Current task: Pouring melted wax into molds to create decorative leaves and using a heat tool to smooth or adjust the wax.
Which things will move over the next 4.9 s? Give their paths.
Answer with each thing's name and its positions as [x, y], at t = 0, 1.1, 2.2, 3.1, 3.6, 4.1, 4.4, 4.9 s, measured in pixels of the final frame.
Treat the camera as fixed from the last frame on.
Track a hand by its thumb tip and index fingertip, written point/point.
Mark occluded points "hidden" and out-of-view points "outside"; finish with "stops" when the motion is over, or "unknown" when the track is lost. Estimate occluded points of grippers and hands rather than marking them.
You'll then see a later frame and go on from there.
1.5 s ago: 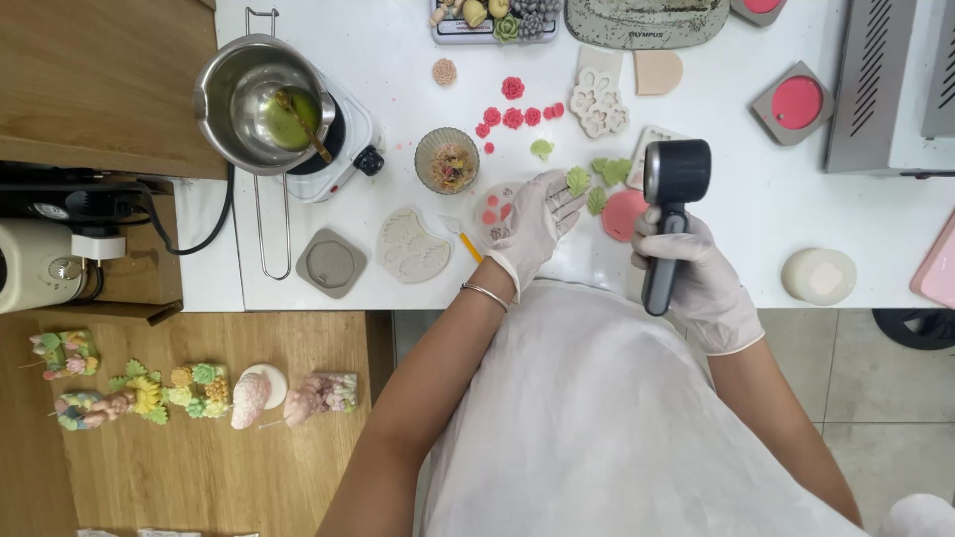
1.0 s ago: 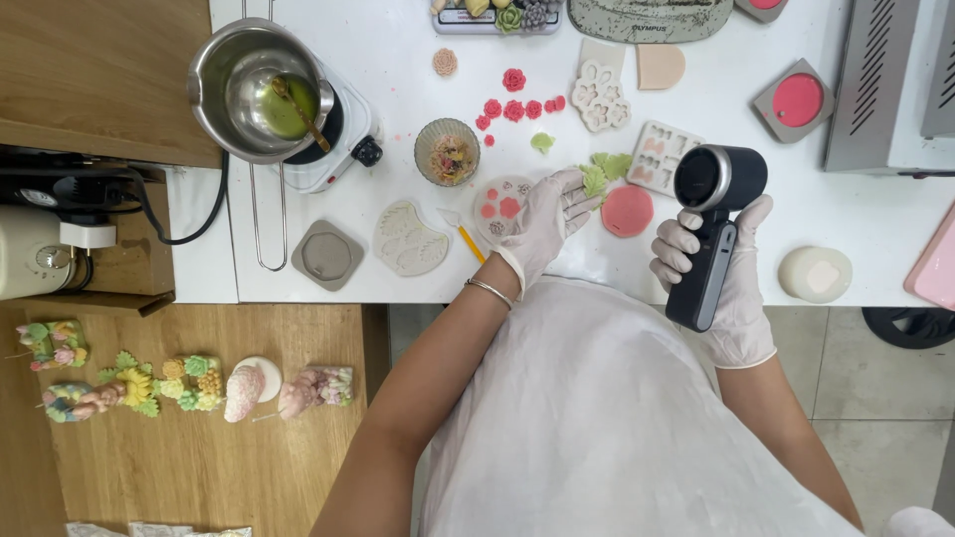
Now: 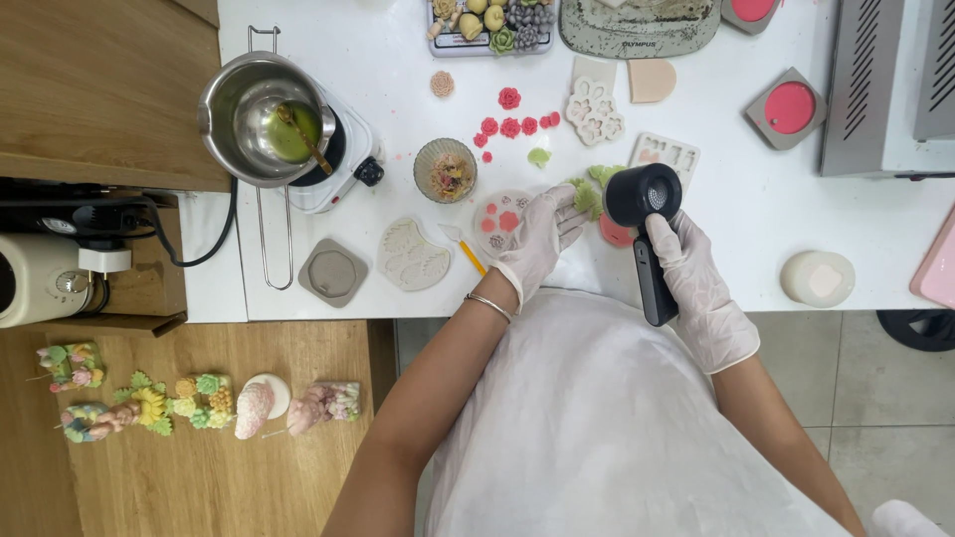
black handheld heat tool: [646, 230] [643, 228] [638, 225] [635, 195] [635, 192] [646, 192] [645, 193] [639, 195]
left hand: [566, 188]/[582, 188] [566, 185]/[581, 186] [568, 182]/[580, 183] [559, 143]/[562, 153] [586, 150]/[589, 129] [583, 106]/[570, 146] [580, 106]/[567, 132] [549, 130]/[536, 141]
right hand: [650, 216]/[637, 222] [645, 213]/[633, 223] [641, 209]/[627, 216] [638, 170]/[627, 196] [640, 167]/[624, 185] [658, 167]/[639, 191] [654, 167]/[638, 195] [642, 168]/[625, 190]

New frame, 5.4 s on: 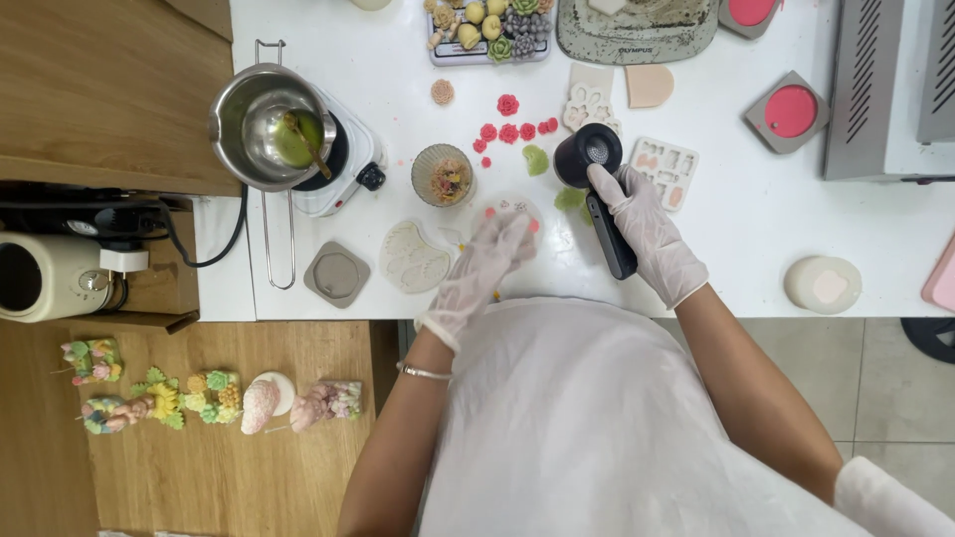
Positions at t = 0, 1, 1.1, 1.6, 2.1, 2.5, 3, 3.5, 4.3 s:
black handheld heat tool: [597, 191] [563, 271] [561, 278] [568, 275] [577, 269] [573, 266] [511, 292] stops
white silicone leaf mold: [415, 257] [397, 257] [399, 257] [336, 291] [279, 268] [285, 259] [300, 259] [222, 235] [170, 155]
left hand: [521, 220]/[528, 224] [425, 271]/[373, 220] [431, 270]/[387, 231] [384, 282]/[389, 254] [343, 251]/[356, 222] [347, 243]/[361, 208] [360, 245]/[373, 217] [288, 220]/[292, 196] [251, 161]/[257, 145]
right hand: [594, 168]/[595, 190] [558, 266]/[565, 259] [554, 274]/[564, 263] [542, 297]/[585, 286] [553, 296]/[595, 280] [557, 291]/[594, 276] [513, 245]/[524, 228] [310, 214]/[291, 199] [253, 136]/[268, 133]

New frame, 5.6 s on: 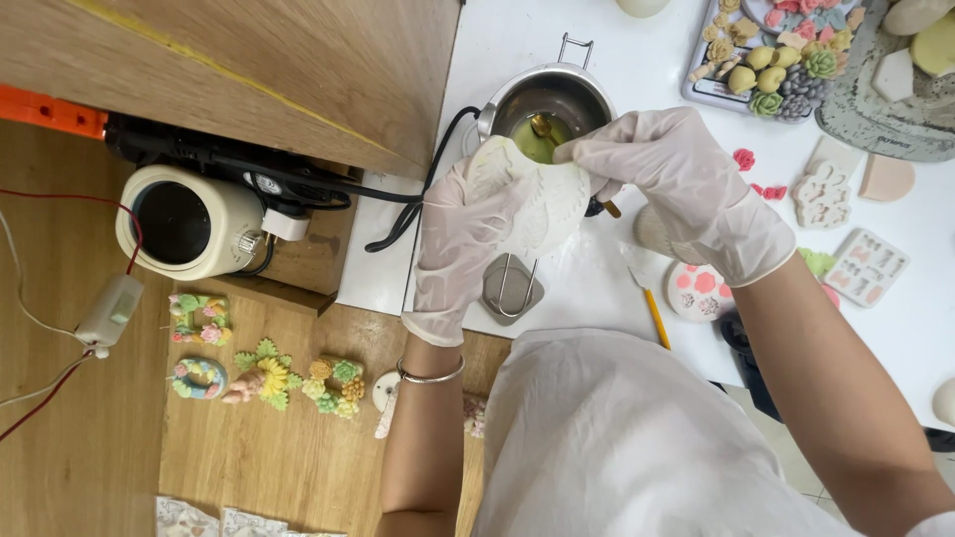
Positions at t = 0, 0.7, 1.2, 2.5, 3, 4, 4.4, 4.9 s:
white silicone leaf mold: [530, 198] [559, 220] [543, 213] [553, 306] [562, 303] [557, 298] [545, 293] [516, 286]
long gold spoon: [555, 142] [555, 142] [555, 142] [605, 124] [614, 139] [610, 149] [614, 143] [630, 132]
steel melting pot with wire handle: [548, 122] [548, 122] [548, 122] [544, 135] [554, 137] [565, 140] [545, 132] [549, 136]
left hand: [528, 181]/[525, 155] [561, 190]/[560, 170] [526, 183]/[529, 172] [549, 274]/[554, 265] [553, 270]/[556, 268] [556, 266]/[552, 272] [535, 263]/[543, 260] [489, 249]/[501, 243]
right hand: [585, 147]/[577, 156] [561, 168]/[550, 163] [571, 135]/[574, 128] [669, 71]/[645, 94] [672, 84]/[650, 106] [669, 94]/[646, 120] [685, 85]/[656, 113] [714, 67]/[688, 92]

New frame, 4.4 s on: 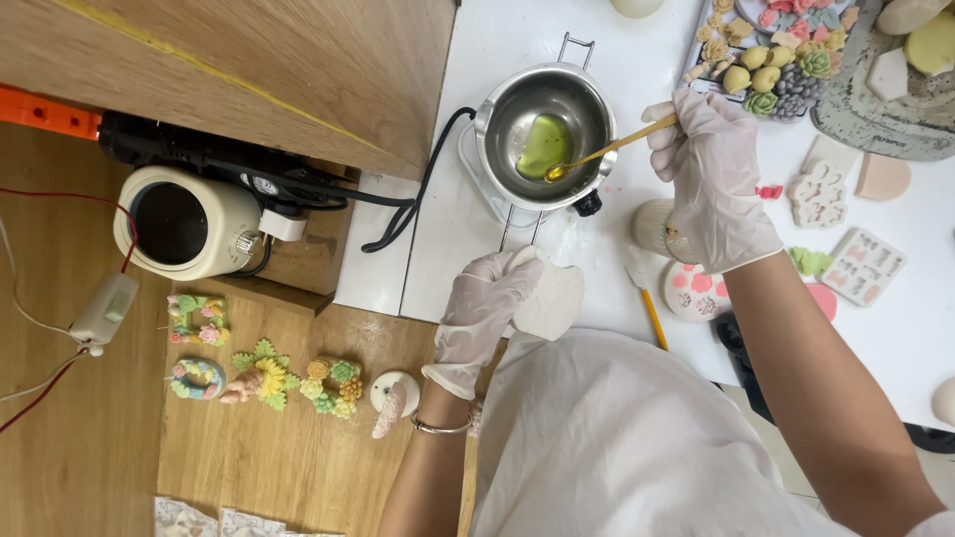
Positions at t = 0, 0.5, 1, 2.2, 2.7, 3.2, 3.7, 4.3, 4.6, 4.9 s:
white silicone leaf mold: [545, 295] [516, 289] [560, 199] [601, 276] [584, 268] stops
long gold spoon: [615, 145] [634, 137] [648, 128] [638, 119] [644, 112] [651, 107] [645, 110] [629, 129] [628, 135] [620, 144]
steel melting pot with wire handle: [546, 136] [551, 141] [551, 141] [551, 141] [551, 141] [551, 141] [554, 138] [573, 146] stops
left hand: [535, 266]/[544, 262] [490, 252]/[501, 245] [544, 193]/[506, 144] [545, 232]/[592, 238] [585, 241]/[553, 230] [538, 245]/[488, 232] [550, 234]/[551, 249] [556, 245]/[549, 261] stops
right hand: [687, 87]/[657, 115] [716, 70]/[690, 95] [755, 30]/[721, 69] [726, 54]/[693, 75] [729, 40]/[697, 75] [732, 35]/[701, 71] [728, 36]/[698, 72] [699, 68]/[675, 96] [694, 83]/[671, 107] [686, 98]/[661, 121]

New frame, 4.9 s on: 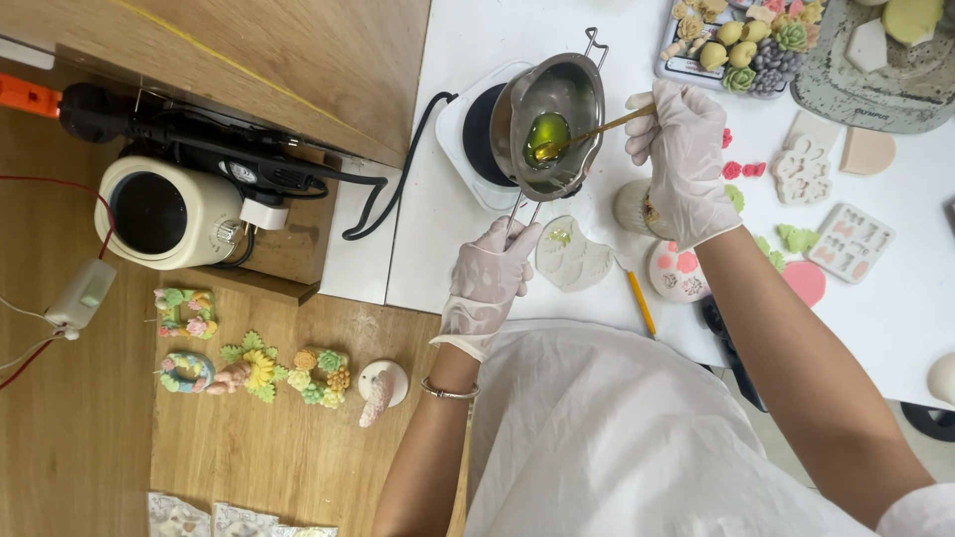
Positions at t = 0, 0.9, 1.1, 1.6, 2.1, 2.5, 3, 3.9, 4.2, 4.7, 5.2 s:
long gold spoon: [601, 128] [634, 226] [629, 239] [610, 240] [629, 226] [591, 156] [572, 146] [572, 146] [572, 146] [582, 106] [608, 128]
steel melting pot with wire handle: [552, 127] [542, 125] [542, 129] [542, 131] [539, 129] [541, 127] [546, 121] [541, 109] [540, 105] [541, 113] [543, 113]
ribbed glass jar of dried petals: [639, 207] [639, 207] [639, 207] [639, 207] [639, 207] [639, 207] [666, 205] outside [608, 14] stops
right hand: [666, 80]/[642, 104] [709, 188]/[687, 202] [701, 212]/[683, 224] [655, 239]/[639, 238] [710, 221]/[686, 223] [651, 150]/[628, 158] [641, 260]/[684, 148] [582, 50]/outside [620, 94]/[666, 46] [608, 97]/[603, 98] [649, 114]/[632, 118]

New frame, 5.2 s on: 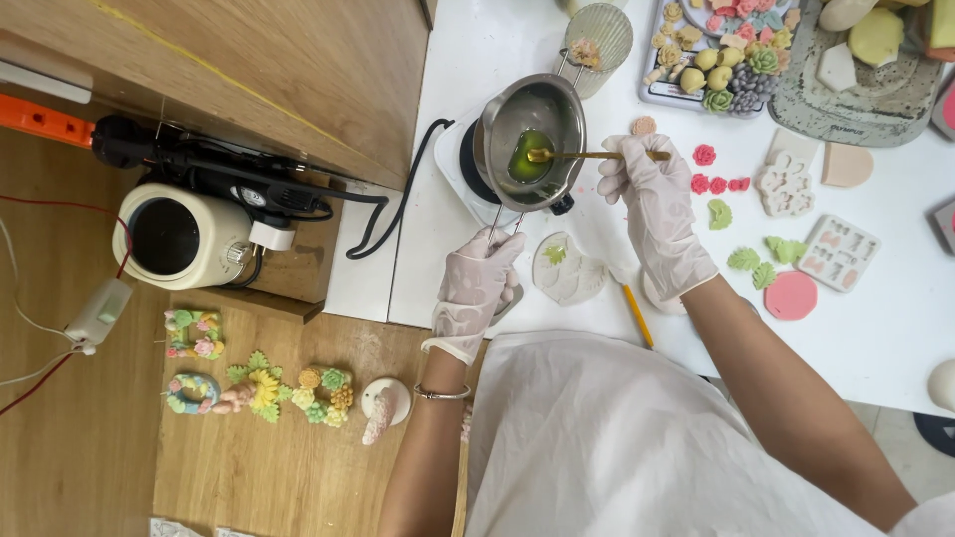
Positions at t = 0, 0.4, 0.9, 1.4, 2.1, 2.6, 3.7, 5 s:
long gold spoon: [597, 155] [591, 162] [620, 184] [604, 250] [636, 217] [595, 153] [605, 246] [635, 233]
right hand: [633, 142]/[618, 146] [627, 147]/[612, 154] [663, 168]/[642, 177] [632, 237]/[624, 241] [676, 203]/[664, 214] [661, 131]/[629, 143] [655, 222]/[627, 236] [694, 206]/[659, 223]

